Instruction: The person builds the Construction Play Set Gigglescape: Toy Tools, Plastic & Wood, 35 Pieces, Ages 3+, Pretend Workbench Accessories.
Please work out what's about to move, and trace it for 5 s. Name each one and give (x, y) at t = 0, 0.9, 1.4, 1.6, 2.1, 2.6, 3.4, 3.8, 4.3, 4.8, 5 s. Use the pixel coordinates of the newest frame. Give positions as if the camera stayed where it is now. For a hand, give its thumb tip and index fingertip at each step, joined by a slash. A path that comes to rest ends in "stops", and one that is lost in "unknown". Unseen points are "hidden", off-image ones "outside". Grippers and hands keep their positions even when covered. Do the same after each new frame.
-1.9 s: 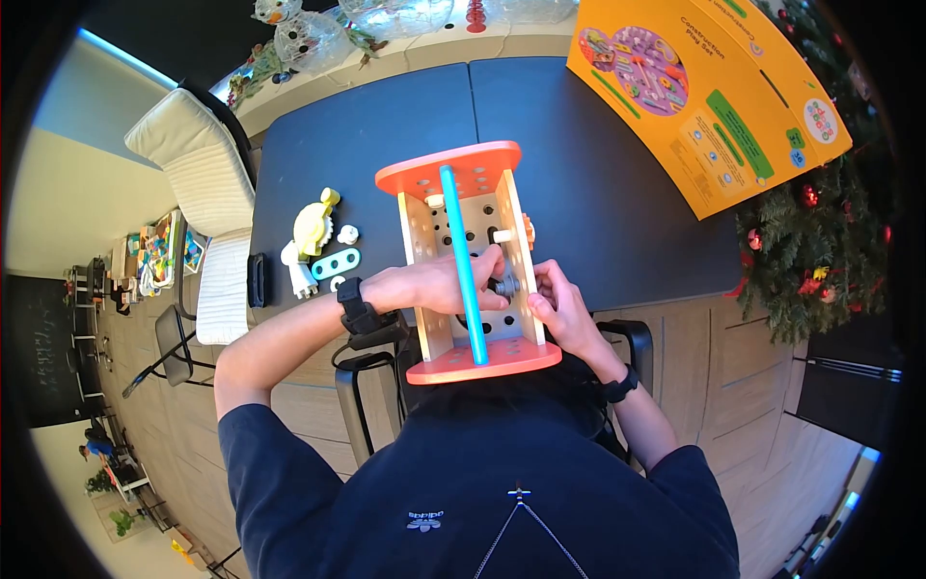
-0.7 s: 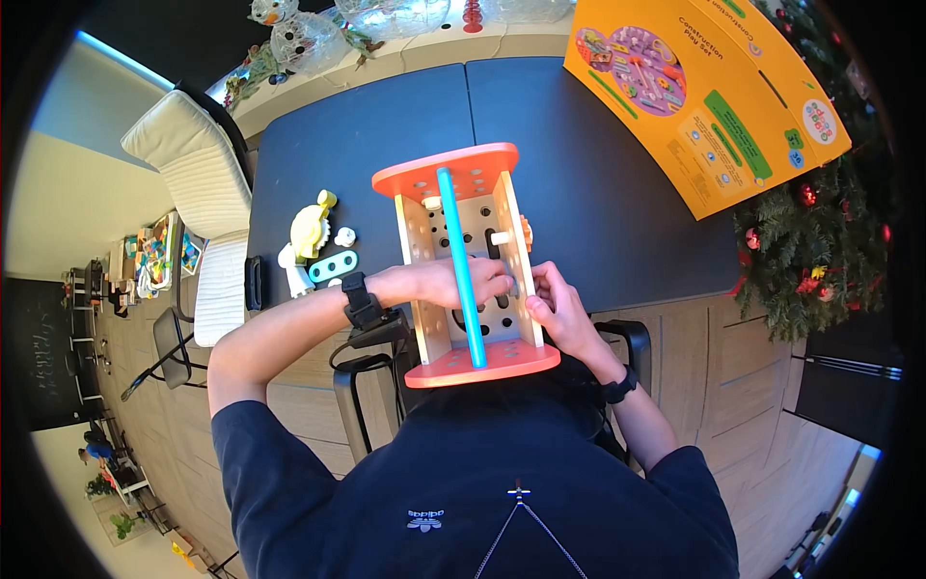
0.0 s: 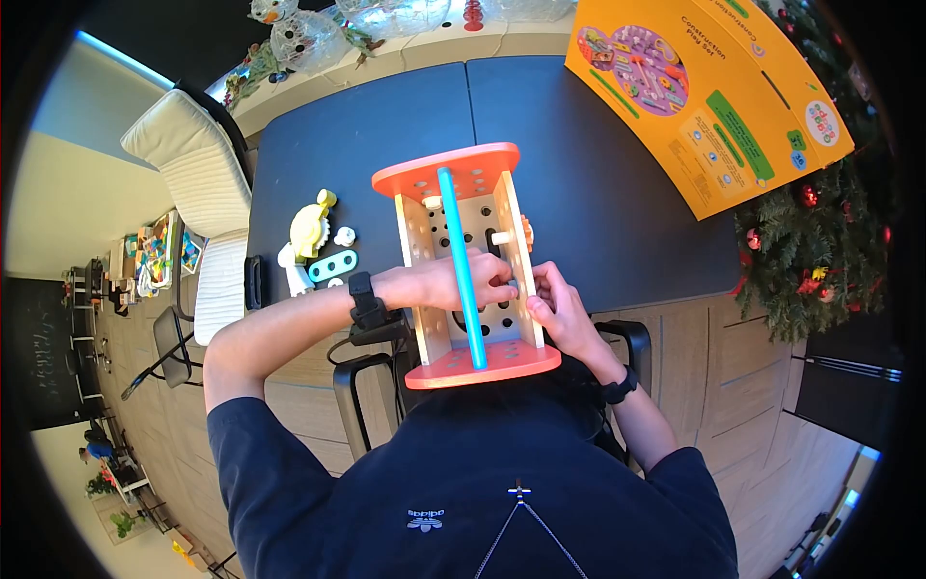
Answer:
wooden toy toolbox with red ends and blue handle: (466, 265) (465, 261) (463, 232) (447, 221) (417, 203) stops
grey toy nut: (514, 288) (514, 280) (505, 263) hidden hidden hidden hidden hidden hidden hidden hidden
white toy bolt: (344, 236) (344, 236) (344, 236) (344, 236) (344, 236) (344, 236) (421, 213) (479, 198) (504, 185) stops
left hand: (515, 290)/(489, 293) (443, 269)/(447, 261) (483, 258)/(488, 234) (450, 266)/(457, 228) (429, 274)/(431, 239) (343, 273)/(336, 261) (314, 238)/(303, 232) (470, 230)/(458, 211) (470, 210)/(466, 191) (494, 200)/(475, 184) (489, 209)/(473, 192)
right hand: (524, 298)/(525, 279) (529, 286)/(531, 270) (536, 270)/(514, 260) (525, 255)/(527, 206) (496, 260)/(453, 218) (480, 253)/(447, 227) (543, 260)/(536, 242) (496, 235)/(457, 215) (515, 198)/(486, 184) (490, 197)/(502, 165) (481, 208)/(485, 179)

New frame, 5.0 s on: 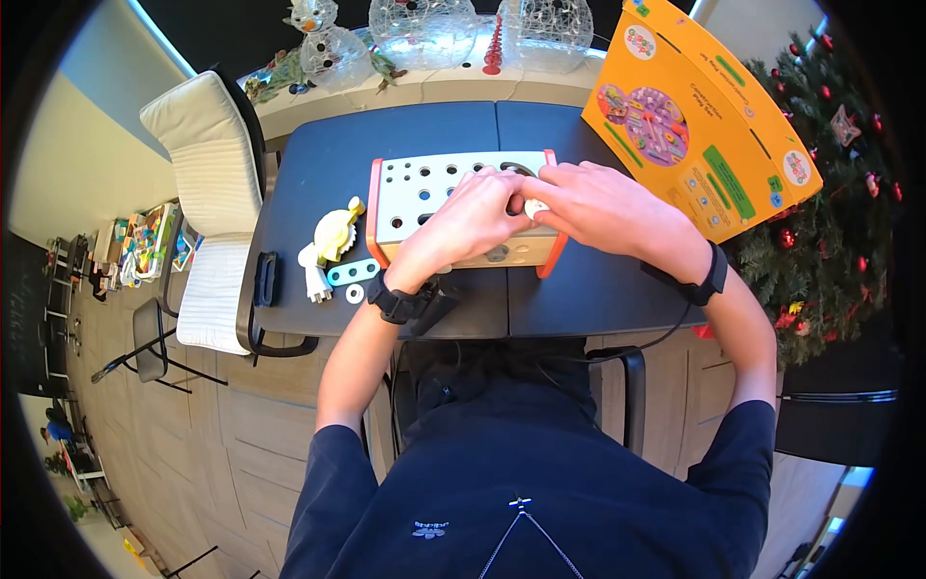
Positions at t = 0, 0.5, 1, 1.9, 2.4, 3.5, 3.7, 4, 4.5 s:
wooden toy toolbox with red ends and blue handle: (462, 207) (462, 207) (462, 207) (462, 207) (462, 207) (462, 207) (466, 209) (460, 195) (482, 234)
white toy bolt: (537, 208) (535, 209) (536, 210) (536, 214) (537, 215) hidden hidden hidden (541, 270)
left hand: (531, 226)/(516, 210) (532, 226)/(532, 164) (524, 223)/(534, 166) (521, 219)/(528, 146) (518, 218)/(532, 150) (515, 254)/(524, 194) (483, 315)/(495, 283) (464, 330)/(486, 321) (436, 299)/(421, 255)
right hand: (534, 219)/(536, 198) (537, 212)/(538, 190) (541, 207)/(542, 197) (541, 205)/(571, 201) (549, 217)/(572, 208) (530, 237)/(526, 206) (530, 263)/(493, 240) (519, 239)/(489, 216) (546, 273)/(556, 230)

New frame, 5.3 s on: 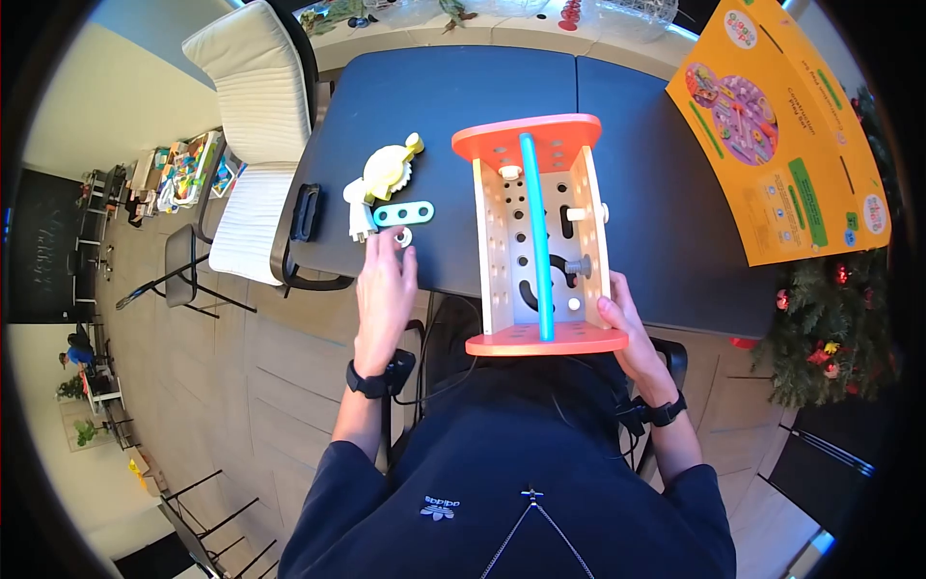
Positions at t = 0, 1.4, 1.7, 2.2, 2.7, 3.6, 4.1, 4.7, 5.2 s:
white toy bolt: (574, 304) hidden (591, 286) stops
white toy nut: (404, 236) hidden (597, 284) stops
left hand: (410, 249)/(402, 231) (591, 297)/(568, 279) (588, 296)/(559, 286) (596, 297)/(571, 278) (589, 296)/(577, 270) (592, 297)/(575, 274) (581, 298)/(566, 283) (580, 296)/(565, 279) (571, 290)/(572, 272)
right hand: (599, 298)/(592, 269) (619, 281)/(600, 250) stops

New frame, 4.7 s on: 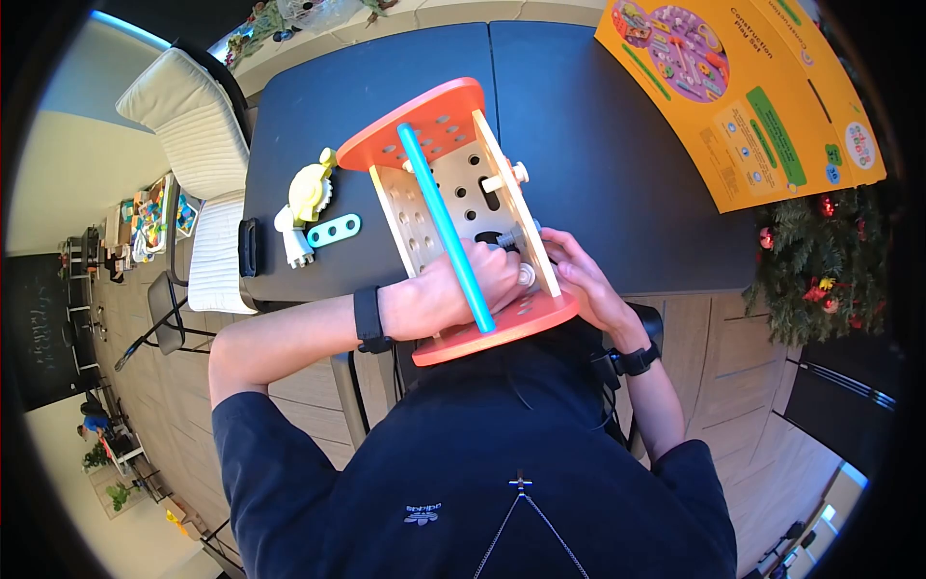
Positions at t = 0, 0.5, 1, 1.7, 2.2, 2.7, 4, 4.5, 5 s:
left hand: (518, 284)/(500, 268) (507, 279)/(504, 260) (505, 279)/(500, 268) (510, 280)/(508, 261) (512, 281)/(513, 265) (522, 280)/(515, 258) (500, 273)/(507, 260) stops

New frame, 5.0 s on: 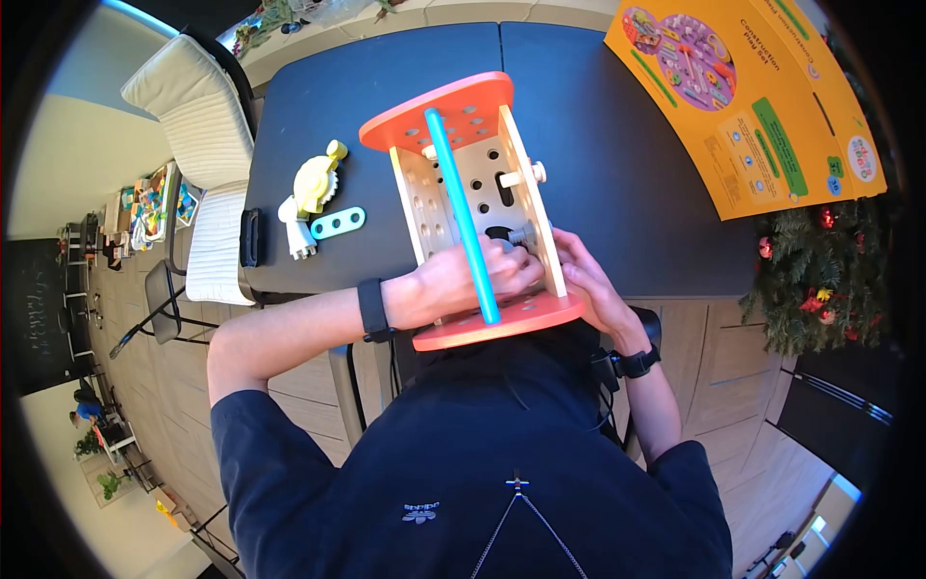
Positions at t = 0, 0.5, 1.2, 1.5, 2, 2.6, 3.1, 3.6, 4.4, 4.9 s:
wooden toy toolbox with red ends and blue handle: (470, 214) (464, 202) (480, 154) (440, 132) (441, 163) (416, 177) stops
grey toy nut: (524, 233) (526, 212) hidden hidden hidden hidden hidden hidden hidden hidden
white toy bolt: hidden (533, 262) hidden hidden hidden hidden (506, 183) stops
teal three-hole strip: (337, 223) (337, 223) (337, 223) (337, 223) (340, 223) (338, 178) (380, 186) (371, 187) (321, 215) (321, 215)
yellow toy circular saw: (314, 185) (314, 185) (314, 185) (314, 185) (314, 185) (314, 185) (314, 185) (320, 167) (335, 98) (343, 131)
left hand: (507, 272)/(521, 259) (458, 212)/(478, 212) (468, 240)/(476, 194) (480, 285)/(496, 267) (327, 240)/(328, 219) (334, 206)/(330, 163) (316, 193)/(287, 147) (335, 190)/(297, 163) (363, 128)/(317, 46) (358, 142)/(351, 63)
right hand: (563, 265)/(542, 230) (572, 233)/(550, 212) (571, 209)/(572, 152) (544, 204)/(542, 156) (529, 216)/(527, 173) (485, 208)/(479, 137) (417, 215)/(410, 168) (417, 216)/(405, 162) (422, 134)/(413, 77) (387, 123)/(351, 81)

